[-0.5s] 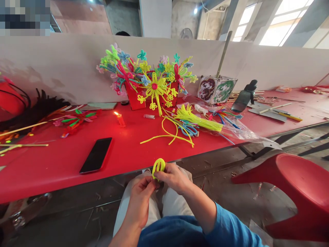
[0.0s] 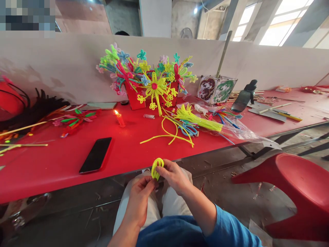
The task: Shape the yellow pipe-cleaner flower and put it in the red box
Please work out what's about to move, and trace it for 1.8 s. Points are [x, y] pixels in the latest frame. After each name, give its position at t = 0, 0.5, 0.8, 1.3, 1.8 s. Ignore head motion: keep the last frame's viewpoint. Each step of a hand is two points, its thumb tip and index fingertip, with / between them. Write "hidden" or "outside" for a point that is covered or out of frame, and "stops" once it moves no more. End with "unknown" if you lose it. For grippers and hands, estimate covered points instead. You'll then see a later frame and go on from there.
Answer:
looped yellow pipe-cleaner petal: [157, 168] [158, 171] [157, 170] [146, 157] [149, 150]
left hand: [157, 179]/[157, 182] [157, 179]/[158, 180] [156, 178]/[157, 180] [145, 165]/[145, 168] [146, 155]/[142, 162]
right hand: [156, 166]/[156, 171] [161, 159]/[162, 169] [160, 161]/[161, 168] [163, 159]/[161, 163] [168, 160]/[166, 164]

